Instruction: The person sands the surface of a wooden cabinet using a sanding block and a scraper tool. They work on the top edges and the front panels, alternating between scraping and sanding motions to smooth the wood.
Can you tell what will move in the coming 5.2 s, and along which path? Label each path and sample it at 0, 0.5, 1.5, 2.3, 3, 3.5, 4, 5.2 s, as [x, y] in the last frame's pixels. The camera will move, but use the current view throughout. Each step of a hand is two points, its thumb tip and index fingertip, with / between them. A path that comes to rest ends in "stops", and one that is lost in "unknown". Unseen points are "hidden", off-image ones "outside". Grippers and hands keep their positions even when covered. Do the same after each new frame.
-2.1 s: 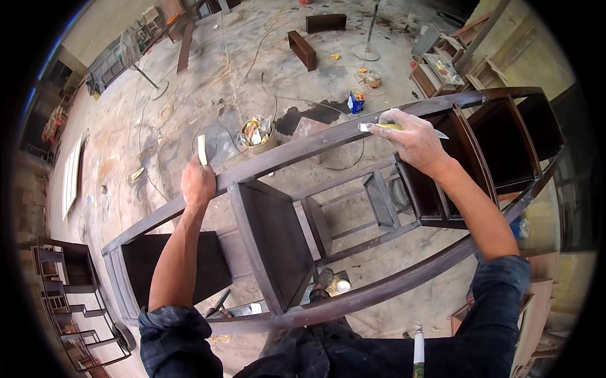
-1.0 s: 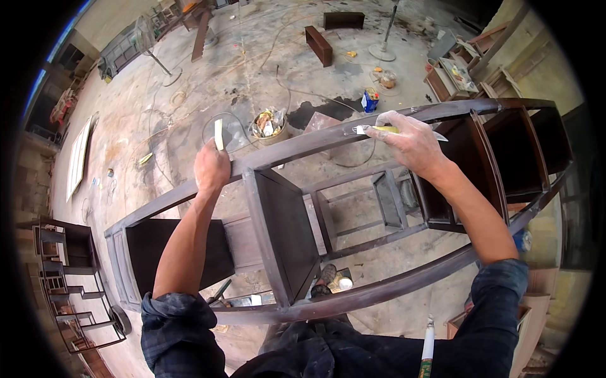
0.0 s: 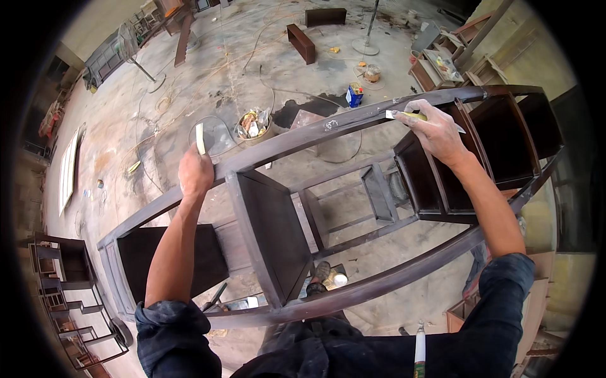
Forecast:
yellow-handled scraper knife: [412, 116] [399, 119] [377, 126] [361, 129] [371, 123] [356, 130] [371, 127] [371, 128]
right hand: [414, 124]/[397, 113] [400, 129]/[383, 120] [382, 135]/[362, 127] [369, 135]/[346, 129] [377, 130]/[355, 123] [365, 136]/[340, 131] [380, 133]/[354, 125] [381, 135]/[358, 122]

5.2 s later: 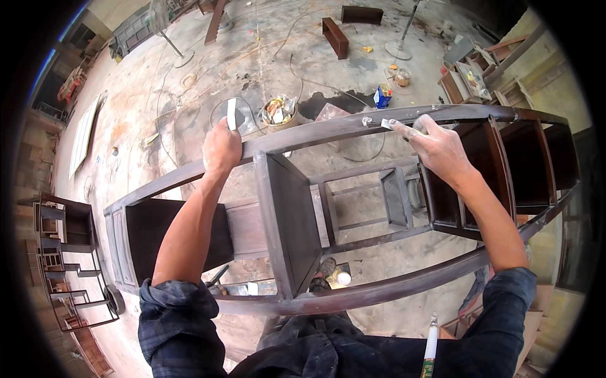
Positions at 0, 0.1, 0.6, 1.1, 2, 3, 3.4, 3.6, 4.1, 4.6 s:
yellow-handled scraper knife: [406, 130] [415, 131] [391, 130] [400, 131] [417, 131] [392, 128] [395, 127] stops
right hand: [415, 139]/[395, 122] [423, 142]/[403, 122] [406, 141]/[383, 125] [414, 142]/[389, 125] [422, 140]/[400, 122] [406, 137]/[379, 124] [410, 137]/[383, 124] stops

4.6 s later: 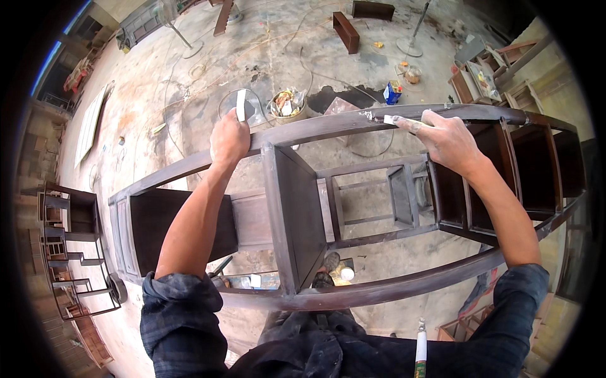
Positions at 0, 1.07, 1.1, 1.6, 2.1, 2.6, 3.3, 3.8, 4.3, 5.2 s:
folded pale sandpaper: [241, 105] [241, 104] [242, 106] [241, 105] [242, 105] [241, 105] [287, 153] [338, 140] [381, 139] [388, 138]
yellow-handled scraper knife: [410, 123] [409, 126] [415, 127] [408, 124] [404, 126] [450, 144] [480, 214] [483, 211] [479, 211] [478, 212]
left hand: [240, 120]/[243, 113] [240, 118]/[242, 114] [240, 118]/[242, 113] [239, 119]/[243, 112] [239, 119]/[244, 112] [239, 115]/[242, 103] [274, 160]/[295, 129] [322, 148]/[346, 119] [358, 144]/[381, 114] [366, 145]/[389, 116]
right hand: [422, 134]/[395, 119] [426, 137]/[399, 122] [425, 137]/[397, 122] [420, 135]/[392, 120] [420, 135]/[393, 121] [456, 154]/[450, 125] [481, 217]/[483, 205] [480, 215]/[482, 206] stops

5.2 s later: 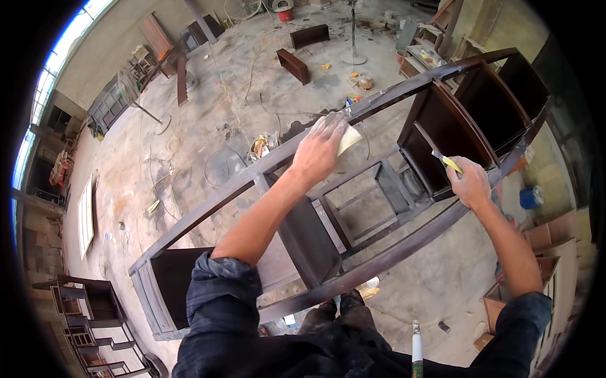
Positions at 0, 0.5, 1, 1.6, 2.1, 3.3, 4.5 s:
folded pale sandpaper: [348, 139] [283, 182] [251, 268] [260, 251] [271, 271] [304, 290] [293, 166]
yellow-handled scraper knife: [450, 163] [449, 162] [304, 165] [270, 245] [278, 304] [260, 278] [217, 302]
left hand: [333, 152]/[341, 121] [273, 195]/[278, 165] [279, 278]/[255, 253] [263, 261]/[267, 241] [264, 282]/[284, 292] [278, 275]/[286, 281] [214, 296]/[214, 295]
right hand: [450, 167]/[450, 160] [450, 165]/[447, 156] [322, 167]/[305, 141] [282, 238]/[275, 230] [296, 266]/[291, 255] [309, 298]/[276, 259] [311, 174]/[285, 150]

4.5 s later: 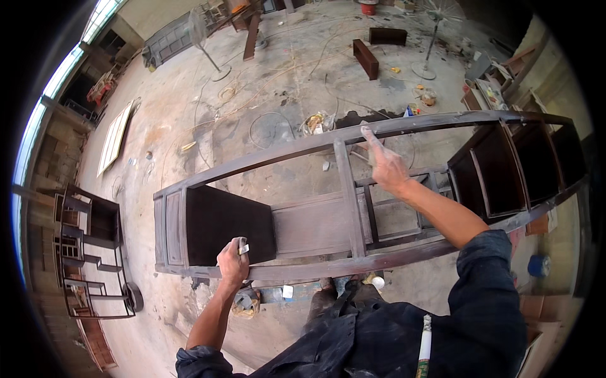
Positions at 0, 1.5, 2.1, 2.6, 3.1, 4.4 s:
folded pale sandpaper: [365, 145] [443, 134] [455, 125] [463, 119] [473, 119] [489, 118]
yellow-handled scraper knife: [242, 249] [231, 247] stops
left hand: [242, 242]/[243, 241] [232, 243]/[235, 243] stops
right hand: [378, 158]/[364, 129] [454, 140]/[453, 116] [466, 133]/[467, 113] [472, 128]/[474, 112] [468, 130]/[471, 112] [478, 134]/[489, 115]

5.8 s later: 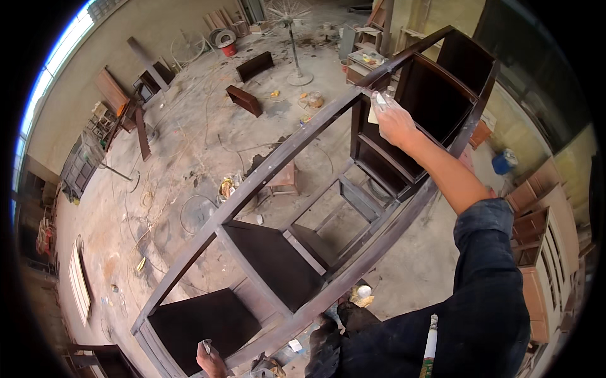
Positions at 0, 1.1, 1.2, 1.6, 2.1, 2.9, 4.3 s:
folded pale sandpaper: [375, 112] [365, 104] [390, 127] [428, 155] [314, 149] [317, 138] [253, 373]
yellow-handled scraper knife: [207, 348] [206, 347] [206, 351] [207, 351] [211, 349] [216, 353] outside
left hand: [206, 345]/[209, 344] [205, 343]/[209, 342] [205, 344]/[209, 343] [208, 344]/[211, 343] [208, 346]/[211, 344] [215, 351]/[212, 345] outside
right hand: [388, 118]/[381, 98] [379, 114]/[375, 96] [402, 134]/[397, 116] [439, 164]/[433, 139] [336, 143]/[317, 122] [336, 134]/[325, 123] [237, 377]/[218, 375]

